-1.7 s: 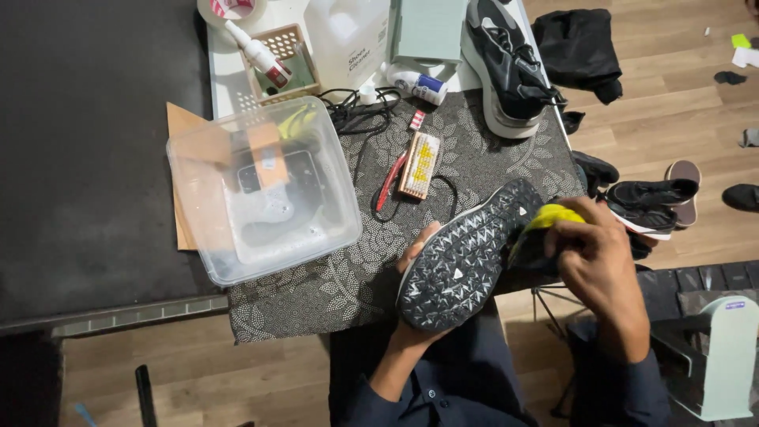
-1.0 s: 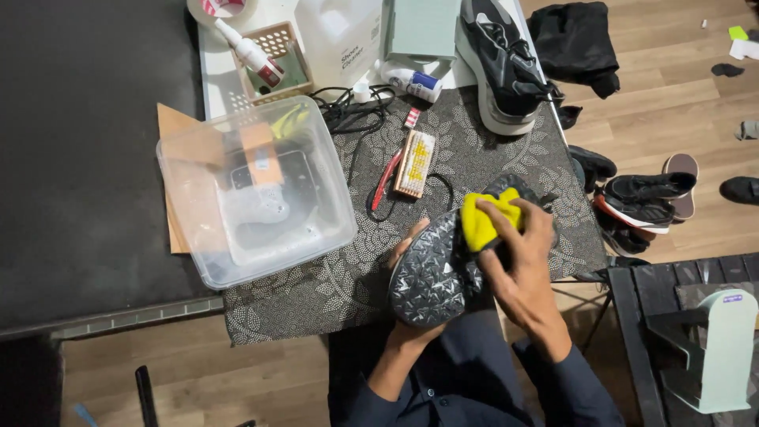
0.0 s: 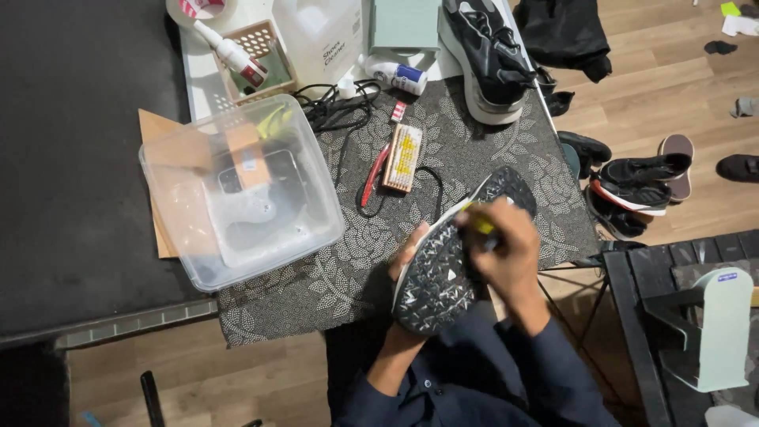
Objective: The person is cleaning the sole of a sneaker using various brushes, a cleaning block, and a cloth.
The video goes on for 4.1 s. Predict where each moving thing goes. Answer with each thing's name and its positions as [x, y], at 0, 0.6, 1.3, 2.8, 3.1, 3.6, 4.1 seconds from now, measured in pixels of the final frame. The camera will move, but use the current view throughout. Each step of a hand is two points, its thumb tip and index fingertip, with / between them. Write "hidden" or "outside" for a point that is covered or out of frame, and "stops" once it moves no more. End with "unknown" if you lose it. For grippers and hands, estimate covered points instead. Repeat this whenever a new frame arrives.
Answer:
black sneaker with white midsole: [457, 255] [452, 265] [422, 239] [457, 223] stops
yellow and black cloth: [482, 230] [540, 193] [521, 202] [516, 131] stops
red and white toothbrush: [381, 157] [381, 157] [381, 157] [381, 157] [383, 152] [397, 160] [390, 169]
left hand: [414, 250]/[430, 225] [426, 267]/[429, 244] [452, 281]/[446, 272] [387, 171]/[371, 160] [384, 178]/[378, 173] [404, 194]/[395, 201] [388, 206]/[392, 190]
right hand: [458, 223]/[462, 220] [542, 160]/[546, 164] [501, 234]/[539, 183] [479, 228]/[485, 168] [476, 228]/[483, 167] [477, 229]/[484, 168] [479, 226]/[496, 166]

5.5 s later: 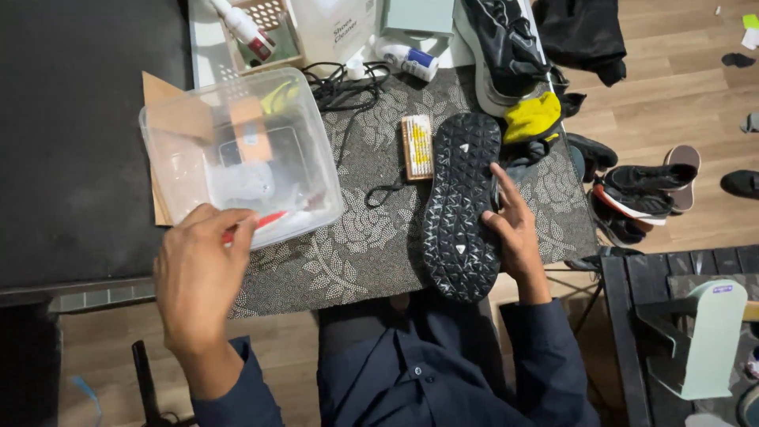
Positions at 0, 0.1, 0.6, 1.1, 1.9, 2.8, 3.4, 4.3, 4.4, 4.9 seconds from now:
black sneaker with white midsole: [463, 206] [462, 205] [461, 205] [464, 203] [464, 203] [450, 211] [430, 221] stops
red and white toothbrush: [275, 217] [268, 217] [274, 214] [286, 206] [328, 249] [525, 146] [523, 193] [497, 210] [512, 193] [461, 232]
left hand: [254, 222]/[257, 219] [241, 218]/[244, 219] [230, 233]/[239, 246] [303, 278]/[302, 266] [395, 314]/[384, 288] [430, 291]/[417, 218] [367, 258]/[379, 213] [374, 253]/[379, 214] [377, 253]/[381, 215] [380, 254]/[384, 217]
right hand: [484, 213]/[497, 162] [486, 212]/[498, 162] [485, 213]/[496, 173] [496, 218]/[491, 198] [351, 294]/[334, 276] [544, 204]/[521, 176] [534, 226]/[531, 190] [518, 248]/[495, 216] [526, 241]/[507, 205] [506, 264]/[485, 238]

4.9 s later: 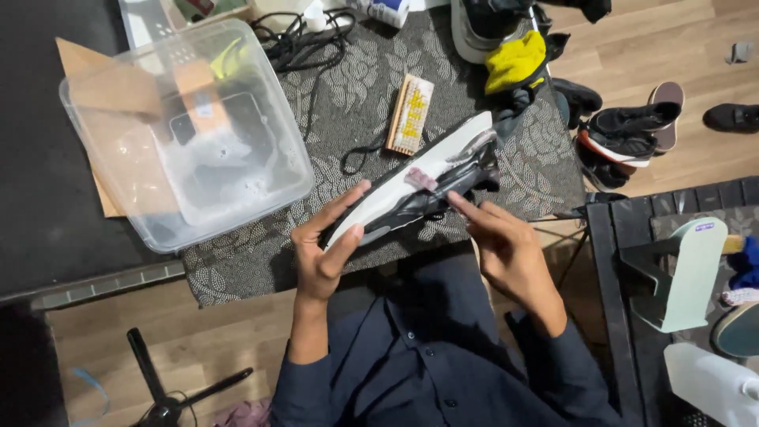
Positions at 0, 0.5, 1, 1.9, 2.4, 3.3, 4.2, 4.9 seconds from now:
black sneaker with white midsole: [412, 187] [412, 181] [420, 176] [418, 176] [417, 172] [413, 163] stops
red and white toothbrush: [445, 198] [496, 165] [446, 190] [473, 185] [469, 185] [459, 180] [468, 173] [505, 157]
left hand: [359, 231]/[360, 190] [362, 232]/[363, 192] [370, 225]/[369, 185] [367, 223]/[366, 183] [361, 214]/[362, 174] [352, 201]/[350, 163] [361, 214]/[359, 174] [361, 215]/[361, 175]
right hand: [493, 226]/[470, 202] [509, 211]/[490, 167] [480, 229]/[453, 184] [489, 224]/[469, 185] [486, 224]/[471, 183] [474, 222]/[462, 183] [483, 203]/[466, 166] [510, 192]/[500, 154]

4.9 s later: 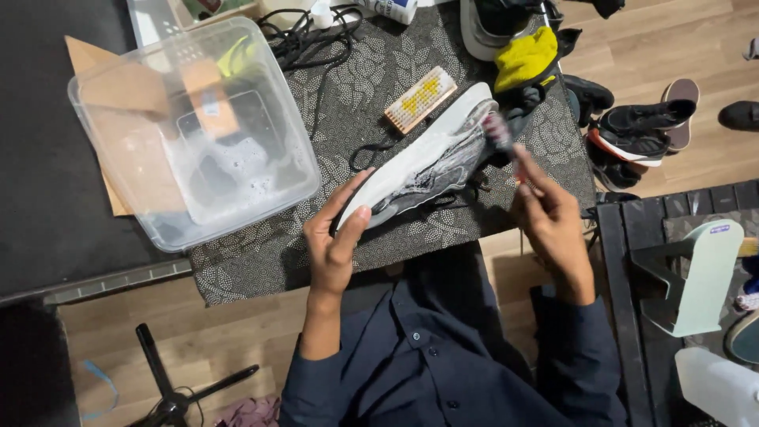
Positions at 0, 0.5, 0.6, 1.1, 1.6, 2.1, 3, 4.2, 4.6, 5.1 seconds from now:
black sneaker with white midsole: [421, 164] [421, 164] [420, 161] [422, 162] [428, 166] [422, 174] [426, 172] stops
red and white toothbrush: [512, 157] [507, 152] [511, 150] [511, 154] [421, 214] [487, 149] [419, 214] [521, 140] [467, 181] [468, 166]
left hand: [366, 216]/[366, 175] [364, 216]/[363, 174] [365, 216]/[364, 174] [368, 215]/[367, 174] [371, 220]/[370, 178] [379, 228]/[374, 186] [379, 227]/[374, 185] [386, 235]/[382, 193] stops
right hand: [517, 192]/[507, 154] [524, 182]/[515, 142] [523, 179]/[516, 137] [522, 183]/[513, 144] [473, 213]/[457, 180] [502, 177]/[488, 140] [443, 234]/[422, 214] [526, 169]/[517, 140] [483, 199]/[472, 173] [486, 186]/[478, 160]

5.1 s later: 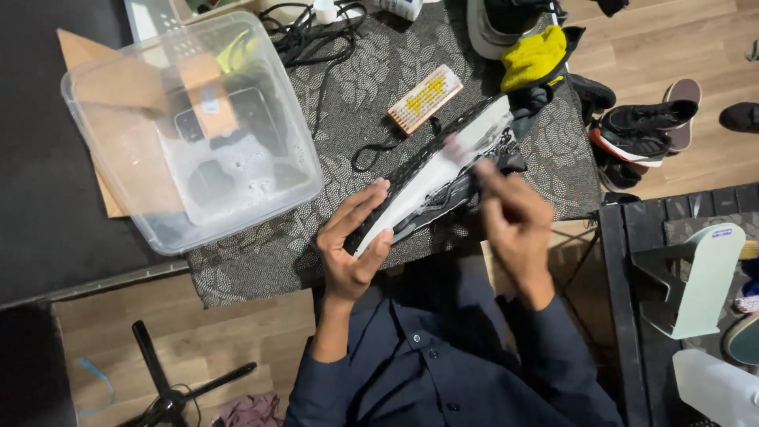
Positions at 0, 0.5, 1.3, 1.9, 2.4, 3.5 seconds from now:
red and white toothbrush: [474, 167] [505, 141] [474, 170] [487, 152] [496, 142] [439, 206]
right hand: [493, 187]/[485, 161] [517, 175]/[511, 145] [491, 199]/[476, 172] [500, 190]/[486, 160] [508, 181]/[497, 148] [454, 232]/[441, 202]

